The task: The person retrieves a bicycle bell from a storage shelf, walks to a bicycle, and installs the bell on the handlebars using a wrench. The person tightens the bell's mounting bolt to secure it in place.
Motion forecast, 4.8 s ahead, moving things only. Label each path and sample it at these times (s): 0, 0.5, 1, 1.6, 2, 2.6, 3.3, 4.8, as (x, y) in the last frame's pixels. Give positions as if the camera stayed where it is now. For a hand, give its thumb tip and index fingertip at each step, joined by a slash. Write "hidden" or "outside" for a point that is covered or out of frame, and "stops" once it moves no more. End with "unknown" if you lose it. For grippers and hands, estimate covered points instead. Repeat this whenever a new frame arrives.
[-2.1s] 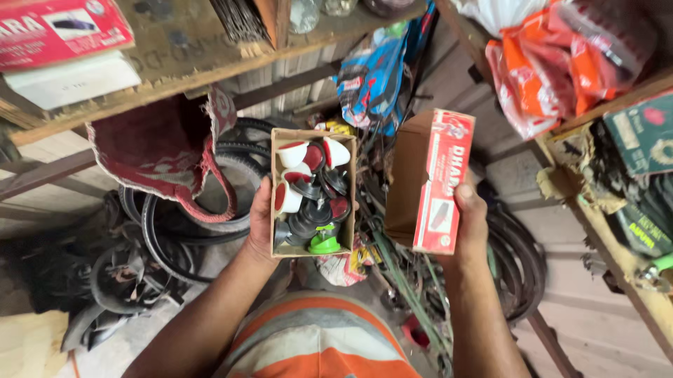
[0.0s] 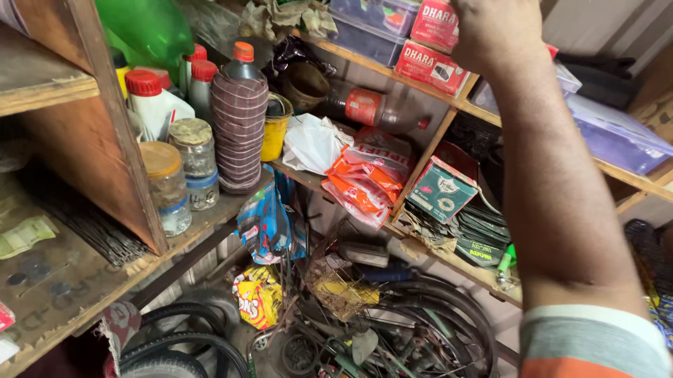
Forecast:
red Dhara box lid: (437, 23) (433, 23) (429, 2) (236, 308) (241, 331) (292, 308) (268, 328) (233, 344)
cardboard box tray of black Hercules parts: hidden hidden hidden (198, 338) (211, 365) outside outside outside
right hand: (468, 33)/(458, 10) (456, 55)/(465, 12) (461, 48)/outside outside/(255, 347) (244, 354)/(263, 284) (306, 314)/(296, 290) (279, 358)/(277, 308) outside

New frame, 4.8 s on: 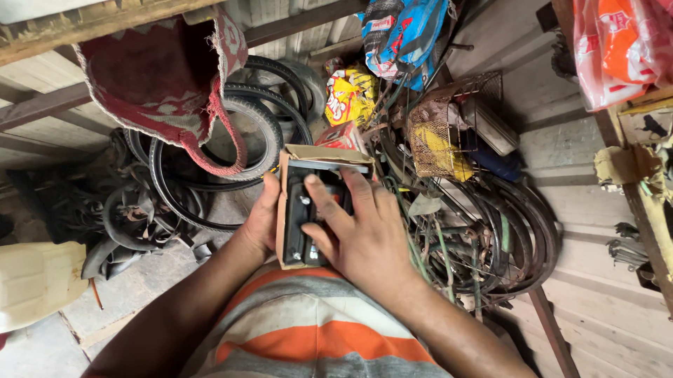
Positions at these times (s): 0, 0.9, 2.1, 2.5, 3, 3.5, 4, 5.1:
red Dhara box lid: (343, 141) (350, 174) outside outside hidden hidden hidden hidden
cardboard box tray of black Hercules parts: (321, 208) (294, 171) hidden hidden hidden hidden hidden hidden
left hand: (262, 176)/(322, 180) (255, 141)/(312, 142) outside outside (284, 100)/(304, 93) (346, 152)/(361, 144) unknown
right hand: (309, 236)/(318, 185) (367, 194)/(395, 147) (302, 130)/(316, 11) unknown

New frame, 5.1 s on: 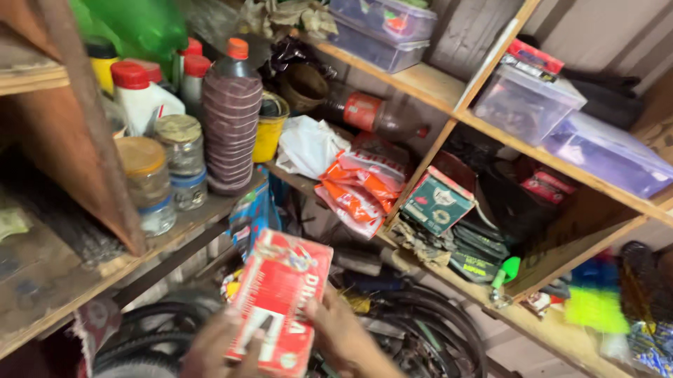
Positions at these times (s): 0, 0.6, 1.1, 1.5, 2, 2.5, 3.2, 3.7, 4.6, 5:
worn red Dhara box lid: (280, 302) outside (294, 354) (308, 365) (294, 363) (296, 354) (253, 363) (238, 346) (415, 61) (426, 66)
left hand: (257, 337)/(260, 331) outside/(194, 365) outside/(201, 371) outside/(216, 369) outside/(208, 365) outside/(214, 354) (205, 363)/(243, 343) (195, 332)/(233, 318) (345, 122)/(350, 113) outside
right hand: (306, 299)/(305, 270) outside/(223, 342) (307, 363)/(307, 323) (326, 362)/(315, 344) (311, 362)/(302, 337) (312, 356)/(303, 332) outside/(275, 339) outside/(258, 360) (430, 87)/(437, 38) (425, 98)/(432, 46)

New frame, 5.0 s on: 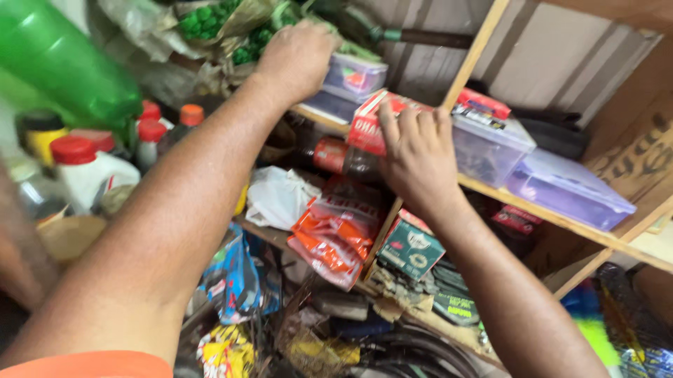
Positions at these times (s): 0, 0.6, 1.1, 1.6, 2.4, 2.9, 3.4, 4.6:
worn red Dhara box lid: (384, 123) (391, 121) (396, 116) (420, 108) hidden hidden hidden hidden
clear purple plastic case of colourful reflectors: (349, 73) (347, 58) (354, 66) (309, 129) outside outside outside outside
left hand: (324, 61)/(333, 53) (302, 35)/(313, 21) (301, 72)/(315, 50) (233, 172)/(242, 144) outside outside outside outside
right hand: (388, 151)/(387, 103) (394, 149)/(389, 105) (397, 139)/(392, 106) (400, 139)/(391, 125) outside outside (402, 364)/(391, 347) outside

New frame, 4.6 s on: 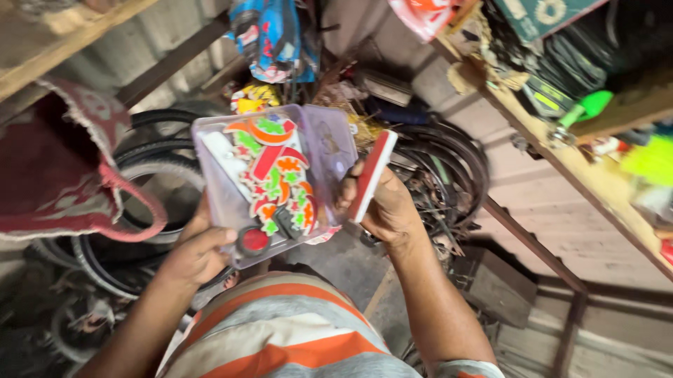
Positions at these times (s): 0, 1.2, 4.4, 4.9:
clear purple plastic case of colourful reflectors: (265, 181) (282, 171) hidden hidden
red and white reflector strip: (372, 176) (385, 243) hidden (271, 207)
left hand: (231, 236)/(231, 174) (242, 213)/(251, 158) unknown
right hand: (369, 179)/(357, 173) (357, 237)/(365, 207) outside (282, 205)/(275, 197)

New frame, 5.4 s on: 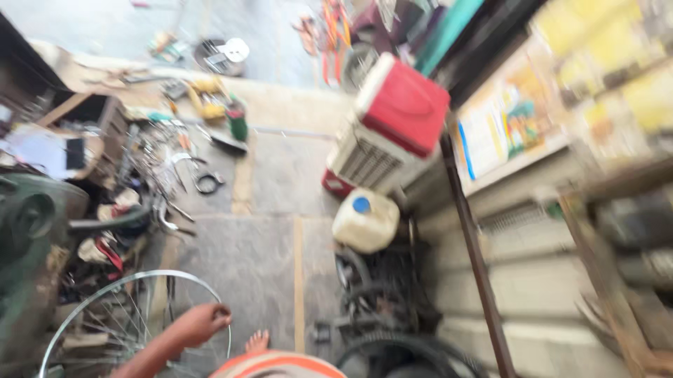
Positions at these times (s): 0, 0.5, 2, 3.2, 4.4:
left hand: (232, 321)/(231, 314) (238, 220)/(238, 215) outside outside outside
right hand: (323, 356)/(312, 346) (291, 182)/(281, 200) outside outside outside

